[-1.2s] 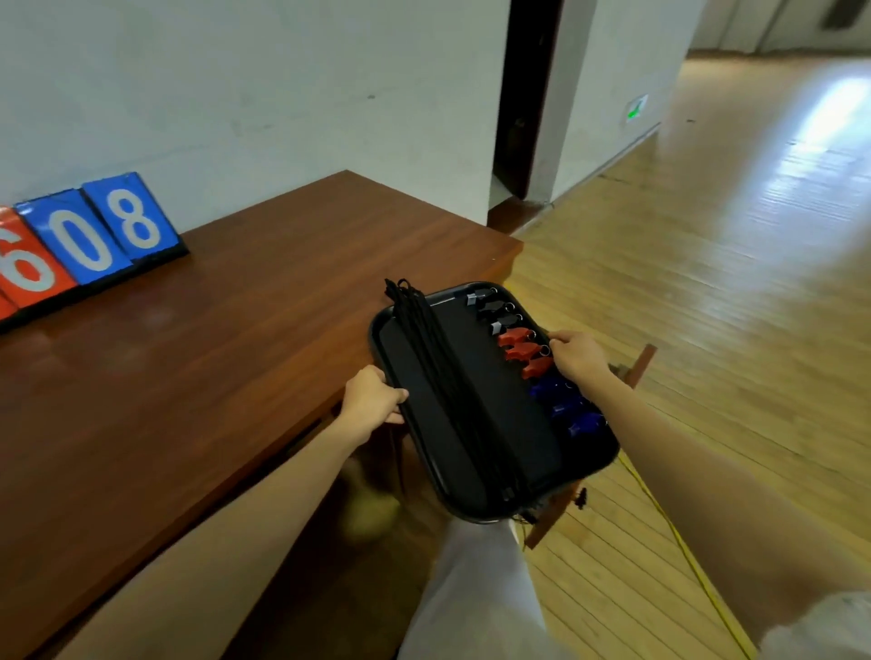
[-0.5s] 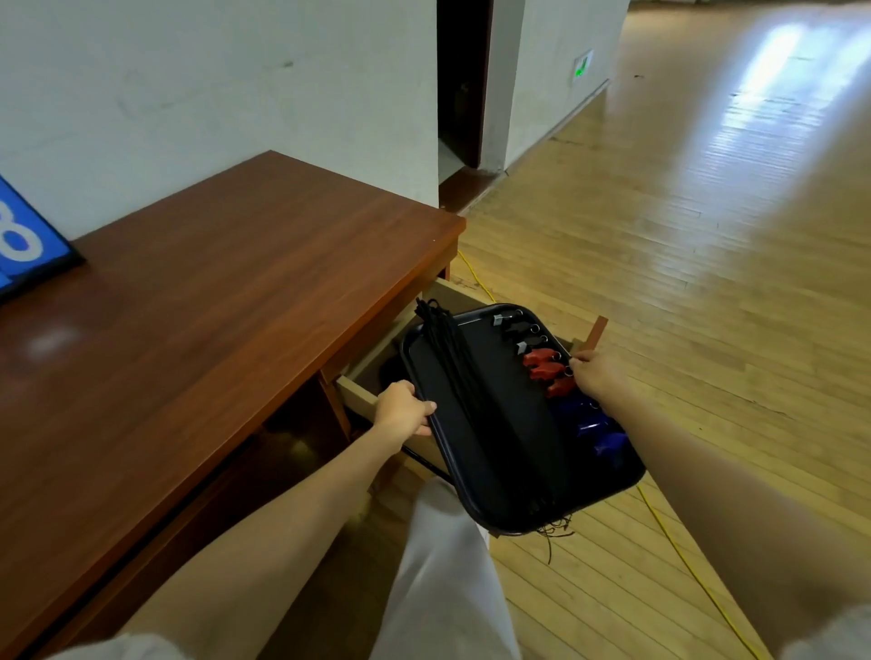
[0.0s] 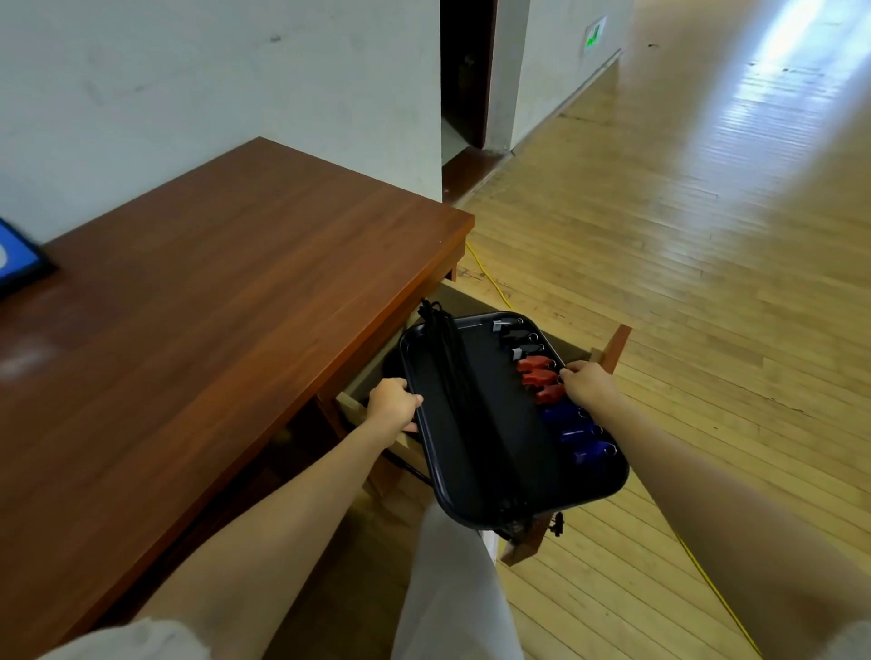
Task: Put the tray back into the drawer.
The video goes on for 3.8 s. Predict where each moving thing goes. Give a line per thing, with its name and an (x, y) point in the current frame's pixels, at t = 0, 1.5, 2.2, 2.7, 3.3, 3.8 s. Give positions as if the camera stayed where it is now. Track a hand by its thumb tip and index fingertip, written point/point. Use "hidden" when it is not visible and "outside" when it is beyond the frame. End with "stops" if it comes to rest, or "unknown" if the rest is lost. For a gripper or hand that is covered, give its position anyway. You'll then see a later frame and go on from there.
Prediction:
black tray with whistles and lanyards: (509, 416) (467, 382) (458, 395) (455, 397) (456, 396) (465, 399)
left hand: (417, 400)/(406, 384) (407, 405)/(386, 395) (431, 419)/(425, 410) (430, 424)/(424, 419) (429, 423)/(428, 422) (432, 416)/(430, 411)
right hand: (564, 367)/(564, 367) (503, 317)/(499, 316) (500, 346)/(492, 340) (507, 354)/(487, 343) (511, 364)/(496, 343) (512, 373)/(498, 353)

